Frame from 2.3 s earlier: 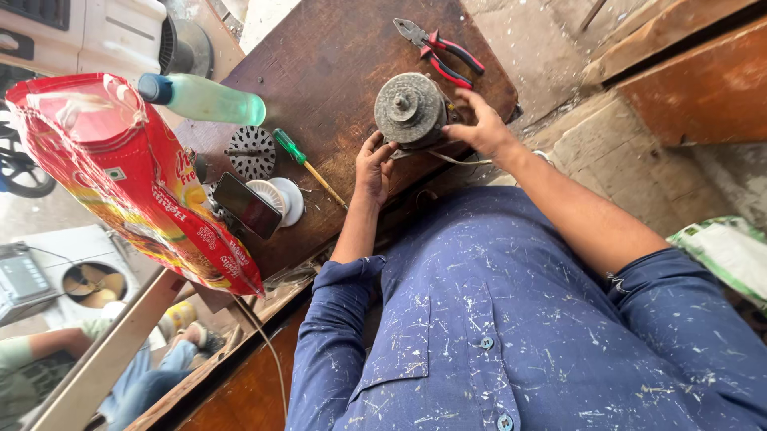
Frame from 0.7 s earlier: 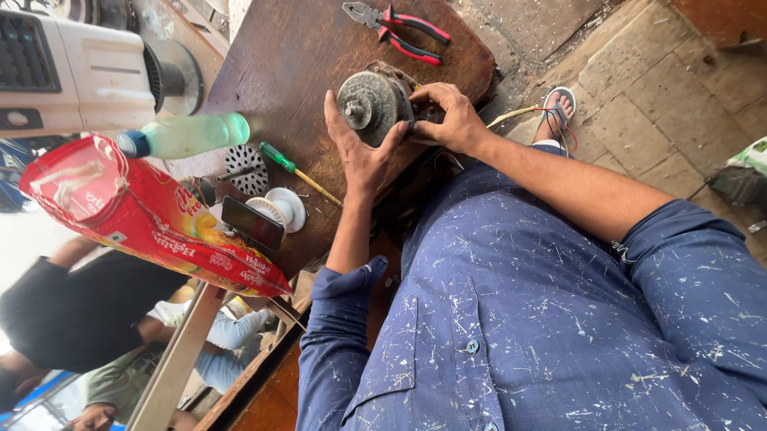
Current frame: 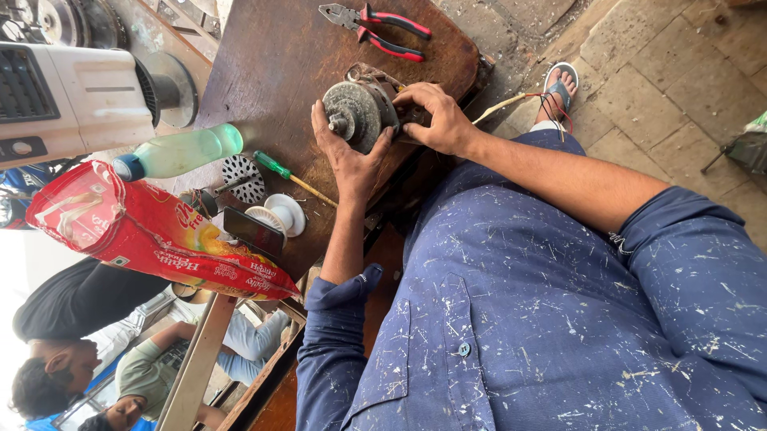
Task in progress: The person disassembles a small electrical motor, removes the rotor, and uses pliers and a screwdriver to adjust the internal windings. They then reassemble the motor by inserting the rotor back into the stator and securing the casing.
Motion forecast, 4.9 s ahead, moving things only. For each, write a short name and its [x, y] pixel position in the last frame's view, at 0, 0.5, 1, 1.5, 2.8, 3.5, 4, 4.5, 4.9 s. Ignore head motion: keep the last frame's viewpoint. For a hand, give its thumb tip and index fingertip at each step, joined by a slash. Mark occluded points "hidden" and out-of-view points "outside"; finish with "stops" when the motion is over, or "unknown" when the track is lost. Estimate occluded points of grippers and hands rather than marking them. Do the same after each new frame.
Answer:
left hand: [391, 132]/[314, 104] [389, 141]/[325, 98] [390, 121]/[323, 88] [379, 137]/[344, 94] [379, 127]/[375, 119] [376, 144]/[330, 100] [381, 147]/[339, 109] stops
right hand: [408, 128]/[398, 101] [406, 93]/[394, 65] [398, 114]/[391, 91] [396, 121]/[393, 104] [399, 125]/[389, 109] [392, 131]/[388, 109] [403, 129]/[392, 88] [384, 149]/[385, 133] [384, 140]/[379, 127]

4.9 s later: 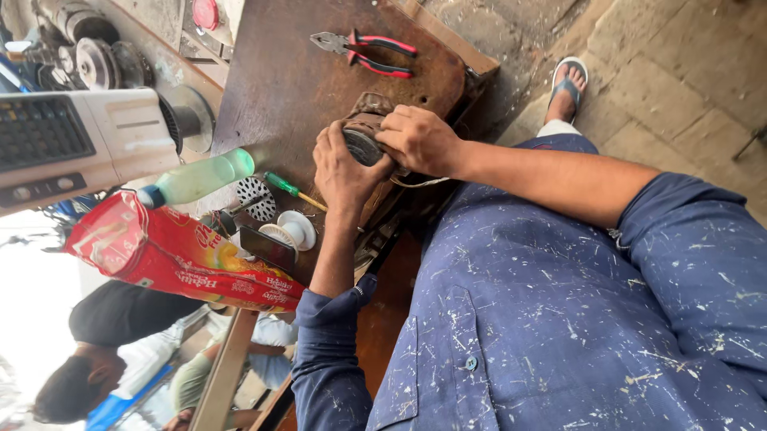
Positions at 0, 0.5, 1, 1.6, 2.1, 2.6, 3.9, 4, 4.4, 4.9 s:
small metal electric motor: [366, 134] [351, 145] [328, 139] [345, 143] [344, 141] [347, 143] [360, 146] stops
left hand: [388, 155]/[339, 121] [377, 147]/[293, 134] [337, 134]/[303, 112] [350, 126]/[338, 101] [352, 120]/[332, 97] [352, 124]/[330, 101] [375, 162]/[319, 139] [375, 161]/[320, 142] [379, 168]/[318, 141] [381, 158]/[323, 145]
right hand: [385, 146]/[380, 134] [378, 131]/[374, 122] [345, 122]/[335, 116] [351, 124]/[348, 123] [360, 149]/[335, 129] [364, 141]/[339, 130] [398, 158]/[369, 104] [399, 158]/[371, 104] [404, 158]/[374, 105] [407, 153]/[373, 104]

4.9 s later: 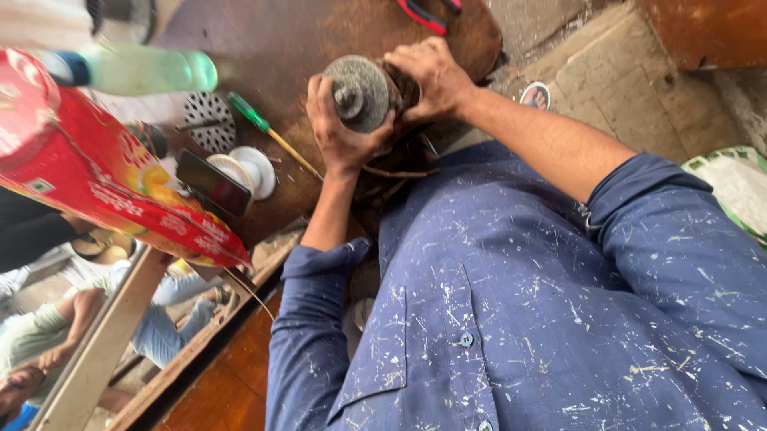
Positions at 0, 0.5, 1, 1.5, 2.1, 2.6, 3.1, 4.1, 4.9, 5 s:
small metal electric motor: [369, 96] [362, 98] [361, 97] [353, 108] [356, 95] [360, 88] [359, 90] [380, 122] [241, 100] [218, 105]
left hand: [388, 113]/[333, 77] [386, 114]/[329, 77] [384, 115]/[328, 76] [385, 127]/[291, 116] [383, 126]/[309, 100] [323, 100]/[334, 91] [363, 151]/[268, 117] [346, 155]/[317, 118] [129, 84]/[203, 25] [56, 144]/[113, 41]
right hand: [405, 118]/[388, 54] [410, 103]/[393, 95] [417, 98]/[403, 90] [410, 119]/[385, 84] [388, 63]/[381, 42] [372, 43]/[366, 47] [355, 43]/[333, 14] [383, 101]/[370, 47] [319, 166]/[231, 126] [296, 192]/[204, 120]

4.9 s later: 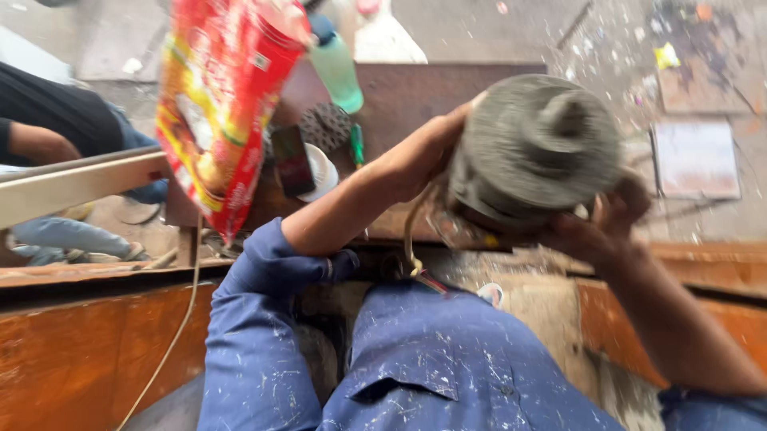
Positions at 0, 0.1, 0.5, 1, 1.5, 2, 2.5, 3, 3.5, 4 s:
small metal electric motor: [527, 162] [575, 162] [504, 159] [461, 204] [460, 196] [458, 195] [462, 197] [464, 201] [491, 197] [487, 213]
left hand: [465, 104]/[499, 114] [456, 100]/[478, 85] [474, 220]/[460, 133] [452, 207]/[436, 181] [443, 186]/[439, 191] [441, 188]/[443, 197] [446, 191]/[442, 197] [452, 197]/[443, 196] [463, 255]/[450, 169] [451, 239]/[445, 172]
right hand: [536, 223]/[585, 176] [549, 224]/[642, 172] [519, 216]/[541, 145] [477, 199]/[472, 186] [476, 187]/[471, 184] [472, 194]/[471, 184] [476, 195]/[471, 188] [480, 204]/[476, 191] [511, 254]/[520, 182] [511, 275]/[541, 214]

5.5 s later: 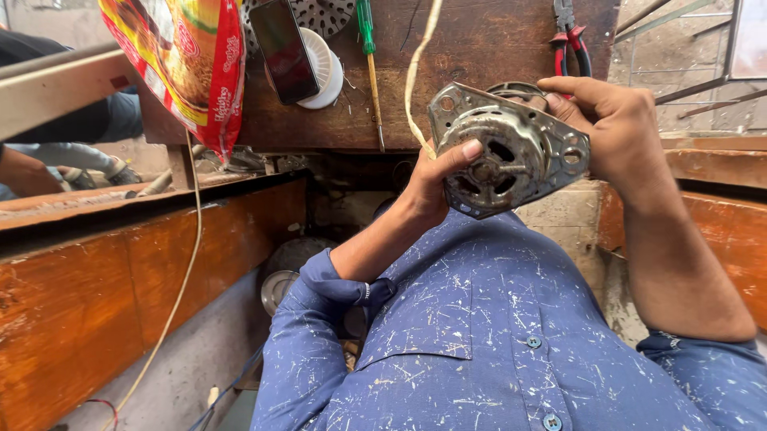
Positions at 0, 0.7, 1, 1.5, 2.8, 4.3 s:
small metal electric motor: [503, 150] [495, 153] [492, 149] [464, 144] [490, 132] [483, 87]
red and black pliers: [568, 38] [568, 38] [568, 38] [568, 38] [568, 38] [541, 127]
left hand: [473, 148]/[491, 126] [450, 144]/[491, 136] [447, 144]/[488, 125] [436, 140]/[472, 125] [491, 142]/[463, 98] [475, 74]/[452, 62]
right hand: [556, 97]/[546, 89] [548, 117]/[540, 106] [552, 120]/[542, 105] [538, 155]/[513, 96] [542, 107]/[560, 73] [543, 132]/[559, 126]

